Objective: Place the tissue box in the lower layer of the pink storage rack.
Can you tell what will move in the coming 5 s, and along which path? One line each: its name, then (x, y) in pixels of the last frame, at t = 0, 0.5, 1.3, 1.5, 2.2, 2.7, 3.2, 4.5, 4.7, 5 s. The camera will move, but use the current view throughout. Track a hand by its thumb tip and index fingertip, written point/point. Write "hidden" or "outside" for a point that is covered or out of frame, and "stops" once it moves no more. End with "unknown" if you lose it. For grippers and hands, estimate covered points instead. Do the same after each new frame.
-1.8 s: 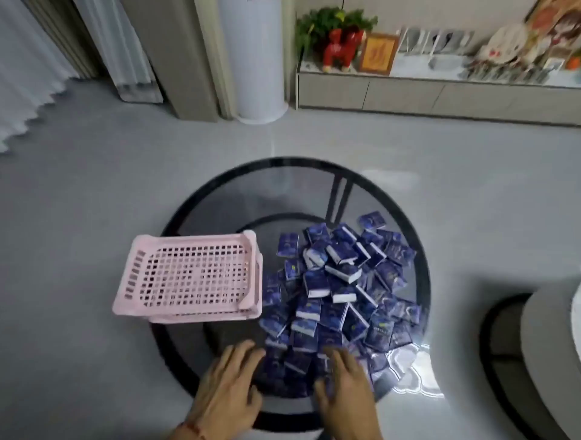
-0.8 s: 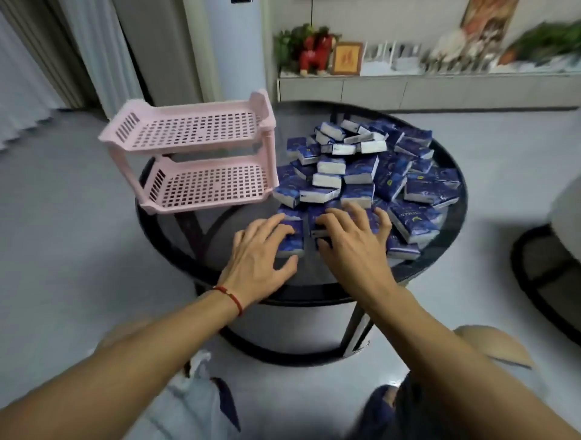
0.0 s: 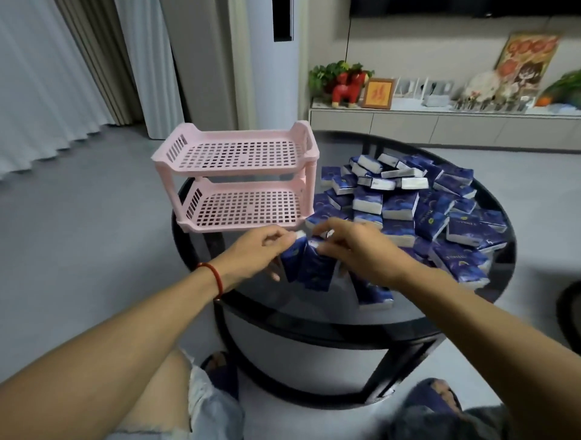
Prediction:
blue tissue pack: (290, 257) (268, 214) (283, 178) (282, 175) hidden hidden hidden hidden hidden hidden
blue tissue pack: (317, 265) (281, 225) (288, 187) (286, 187) (284, 181) (285, 181) (284, 186) stops
blue tissue pack: hidden hidden (323, 244) (323, 244) (323, 244) (323, 244) (323, 244) (302, 227) (291, 215) (288, 243)
blue tissue pack: hidden hidden hidden hidden hidden hidden (326, 222) (339, 222) (332, 230) (309, 247)
left hand: (295, 236)/(295, 246) (282, 236)/(272, 205) (287, 207)/(288, 181) (285, 207)/(283, 181) (284, 199)/(282, 182) (292, 193)/(282, 176) (268, 203)/(266, 184) (297, 246)/(298, 213) (285, 222)/(285, 199) (287, 243)/(305, 201)
right hand: (318, 245)/(316, 238) (309, 216)/(317, 204) (306, 193)/(313, 195) (306, 193)/(312, 191) (306, 187)/(311, 185) (305, 188)/(313, 186) (343, 191)/(334, 186) (355, 201)/(343, 209) (343, 206)/(331, 212) (312, 236)/(309, 223)

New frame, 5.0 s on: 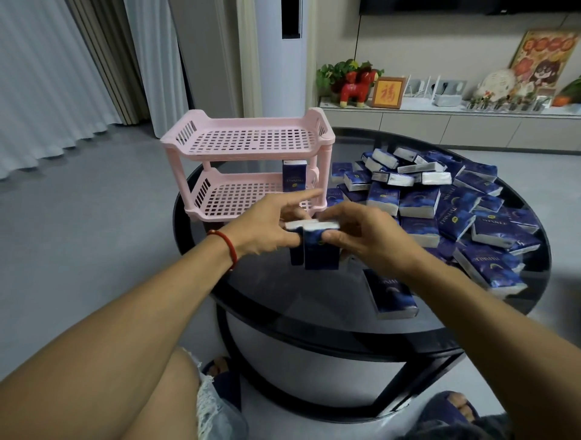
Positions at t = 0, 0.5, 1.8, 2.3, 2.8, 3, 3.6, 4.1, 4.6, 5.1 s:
blue tissue pack: (298, 241) (290, 217) (292, 181) (297, 169) stops
blue tissue pack: (321, 246) (301, 226) (302, 190) (299, 188) (301, 184) stops
blue tissue pack: (392, 296) (392, 296) (392, 296) (392, 296) (392, 296) (392, 296) (392, 296) (390, 292) (337, 290) (312, 240)
blue tissue pack: (372, 248) (372, 248) (372, 248) (372, 248) (372, 248) (372, 248) (372, 248) (372, 248) (372, 248) (351, 248)
left hand: (297, 241)/(317, 196) (292, 227)/(301, 196) (300, 191)/(287, 175) (295, 203)/(288, 184) (310, 202)/(301, 184) (310, 202)/(300, 184) (306, 197)/(296, 182) (359, 286)/(368, 267) (343, 314)/(365, 281) (328, 266)/(305, 236)
right hand: (325, 234)/(321, 219) (312, 223)/(315, 213) (318, 190)/(323, 182) (319, 189)/(321, 183) (320, 185)/(320, 180) (320, 186)/(320, 180) (345, 189)/(337, 183) (386, 300)/(382, 279) (365, 296)/(345, 274) (342, 255)/(352, 254)

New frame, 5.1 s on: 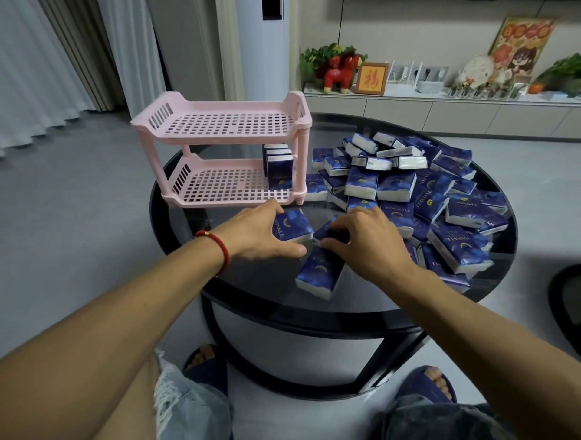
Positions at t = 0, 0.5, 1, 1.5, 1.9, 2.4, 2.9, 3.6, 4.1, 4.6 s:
blue tissue pack: (292, 225) (284, 220) (283, 209) (283, 207) (259, 159) (277, 162) stops
blue tissue pack: (330, 232) (328, 208) (296, 220) (284, 230) (269, 177) (281, 180) stops
blue tissue pack: (320, 271) (320, 271) (320, 271) (320, 271) (320, 271) (320, 271) (320, 271) (320, 271) (320, 271) (311, 240)
left hand: (306, 250)/(284, 221) (279, 231)/(281, 219) (288, 231)/(286, 203) (282, 238)/(283, 207) (268, 184)/(256, 157) (281, 189)/(269, 159) (276, 194)/(262, 156) (280, 202)/(279, 159) (277, 200)/(261, 165) (292, 224)/(283, 237)
right hand: (321, 239)/(331, 238) (315, 229)/(327, 183) (286, 227)/(289, 177) (281, 217)/(286, 192) (303, 176)/(310, 159) (297, 169)/(302, 162) (299, 189)/(294, 163) (294, 193)/(283, 171) (305, 194)/(309, 174) (305, 264)/(307, 211)

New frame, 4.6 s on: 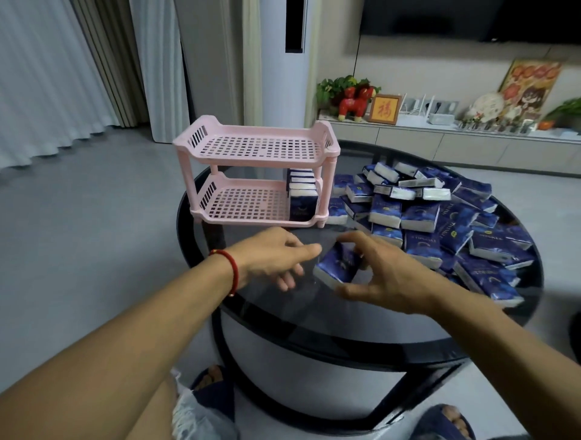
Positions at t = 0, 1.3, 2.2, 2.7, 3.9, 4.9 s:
blue tissue pack: (338, 265) (298, 206) (299, 208) (300, 208) (304, 213) (304, 213)
pair of blue tissue packs: hidden hidden hidden hidden (378, 301) (350, 257)
left hand: (320, 248)/(309, 261) (289, 209)/(295, 191) (297, 211)/(290, 199) (299, 221)/(291, 203) (382, 294)/(365, 258) (348, 260)/(354, 242)
right hand: (333, 289)/(335, 236) (320, 200)/(327, 193) (312, 205)/(316, 199) (318, 212)/(321, 196) (381, 317)/(384, 304) (362, 269)/(327, 239)

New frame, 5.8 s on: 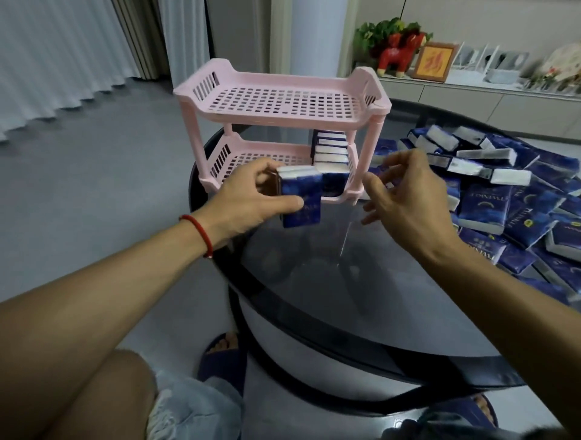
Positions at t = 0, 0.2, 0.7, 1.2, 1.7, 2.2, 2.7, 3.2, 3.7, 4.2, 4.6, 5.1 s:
pair of blue tissue packs: (300, 195) (282, 172) (301, 165) (318, 162) (325, 164) (320, 163) stops
blue tissue pack: hidden hidden hidden hidden hidden hidden (467, 267) (439, 252) (369, 239) (387, 264) (368, 262) (349, 233)
blue tissue pack: hidden hidden hidden hidden hidden hidden (548, 319) (544, 317) (539, 316) (535, 314) (410, 257) (350, 262)
left hand: (298, 205)/(289, 178) (285, 175)/(266, 154) (295, 164)/(278, 140) (301, 174)/(293, 148) (304, 180)/(294, 151) (294, 177)/(275, 144) (304, 213)/(303, 196) (427, 270)/(415, 262) (350, 235)/(358, 221) (384, 247)/(386, 236) (380, 226)/(394, 235) (338, 274)/(351, 223)
right hand: (366, 171)/(382, 161) (355, 157)/(366, 155) (376, 167)/(376, 171) (373, 166)/(373, 170) (371, 165)/(376, 168) (404, 194)/(402, 175) (469, 247)/(469, 232) (410, 292)/(423, 215) (382, 264)/(390, 227) (504, 320)/(534, 294) (387, 285)/(405, 219) (354, 263)/(361, 223)

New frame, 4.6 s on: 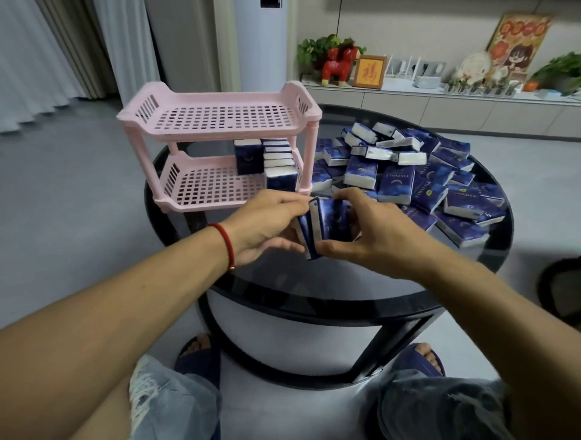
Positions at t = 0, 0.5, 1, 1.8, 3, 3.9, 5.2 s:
blue tissue pack: (305, 234) (285, 212) (230, 168) (248, 149) stops
blue tissue pack: (332, 222) (289, 236) (244, 179) (252, 169) (252, 167) (251, 170) (251, 165)
left hand: (310, 203)/(322, 209) (282, 247)/(290, 205) (235, 188)/(226, 167) (255, 184)/(235, 151) (257, 189)/(243, 159) (250, 185)/(233, 162) (289, 214)/(284, 194)
right hand: (317, 247)/(328, 195) (292, 234)/(296, 202) (309, 178)/(317, 166) (298, 158)/(307, 162) (325, 184)/(321, 172) (364, 188)/(372, 166) (375, 174)/(377, 160)

